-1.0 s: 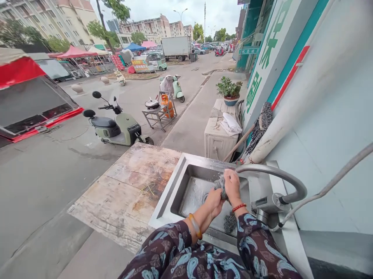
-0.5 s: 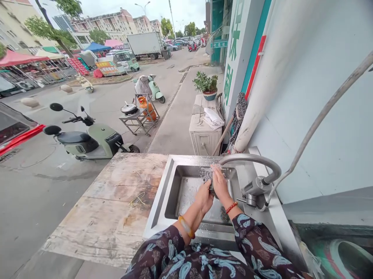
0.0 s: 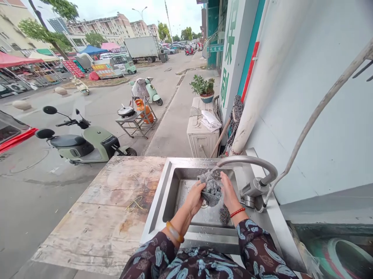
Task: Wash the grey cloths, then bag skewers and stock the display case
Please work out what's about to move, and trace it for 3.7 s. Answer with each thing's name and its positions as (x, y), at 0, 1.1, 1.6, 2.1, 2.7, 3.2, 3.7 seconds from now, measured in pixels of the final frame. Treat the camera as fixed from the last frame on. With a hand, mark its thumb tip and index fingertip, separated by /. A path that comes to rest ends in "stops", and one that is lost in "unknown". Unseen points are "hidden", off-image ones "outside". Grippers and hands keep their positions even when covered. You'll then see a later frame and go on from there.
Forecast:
grey cloth: (212, 190) (206, 190) (206, 185) (210, 185) (218, 176) (214, 187) (211, 198)

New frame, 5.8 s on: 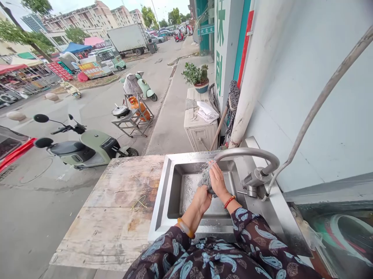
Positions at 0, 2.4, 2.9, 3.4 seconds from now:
grey cloth: (207, 182) (203, 182) (213, 189) (210, 193)
left hand: (211, 183)/(211, 181) (208, 181)/(207, 181) (213, 196)/(216, 192) (210, 198)/(212, 196)
right hand: (211, 172)/(208, 164) (201, 192)/(196, 181) (217, 171)/(209, 172) (210, 176)/(206, 179)

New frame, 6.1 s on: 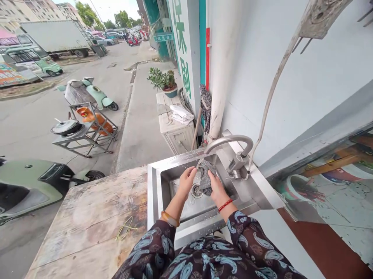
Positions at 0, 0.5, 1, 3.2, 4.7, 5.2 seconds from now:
grey cloth: (205, 177) (199, 183) (200, 179) (177, 202) (197, 196) (220, 205)
left hand: (200, 171)/(199, 169) (204, 169)/(198, 158) (200, 163)/(199, 169) (177, 193)/(176, 197) unknown
right hand: (208, 171)/(205, 169) (198, 173)/(196, 179) (197, 173)/(203, 178) (229, 174)/(224, 176) (199, 197)/(199, 182) (222, 205)/(221, 192)

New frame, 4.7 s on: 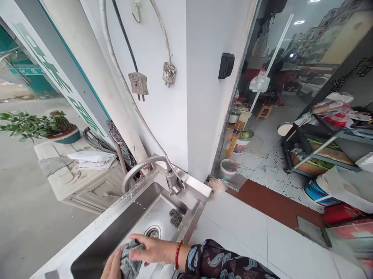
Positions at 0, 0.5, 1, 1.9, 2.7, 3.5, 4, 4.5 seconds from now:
grey cloth: (129, 260) (155, 245) (257, 255) outside (354, 149) (313, 122) (302, 110) (285, 106)
right hand: (130, 259)/(130, 238) (154, 244)/(154, 230) (263, 243)/(252, 220) unknown

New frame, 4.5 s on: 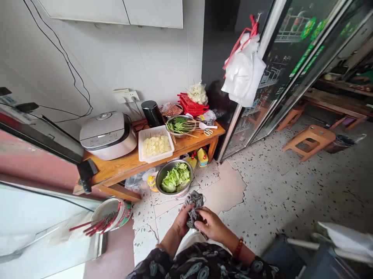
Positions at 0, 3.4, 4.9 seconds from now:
grey cloth: (194, 208) (212, 164) (236, 174)
yellow detergent jug with red cap: (202, 157) (206, 156) (218, 142)
left hand: (195, 203)/(195, 202) (211, 163)/(209, 162) (233, 173)/(231, 174)
right hand: (197, 221)/(193, 212) (205, 155)/(204, 155) (235, 166)/(232, 174)

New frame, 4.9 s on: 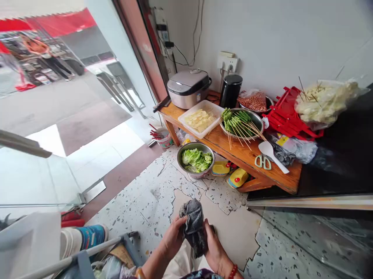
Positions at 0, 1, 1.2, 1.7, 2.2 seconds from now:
grey cloth: (194, 225) outside outside outside (17, 91)
left hand: (190, 217)/(190, 215) outside outside outside (8, 91)/(11, 90)
right hand: (207, 220)/(196, 218) (0, 155)/(19, 156) (7, 128)/(20, 132) (1, 99)/(12, 104) (19, 90)/(33, 91)

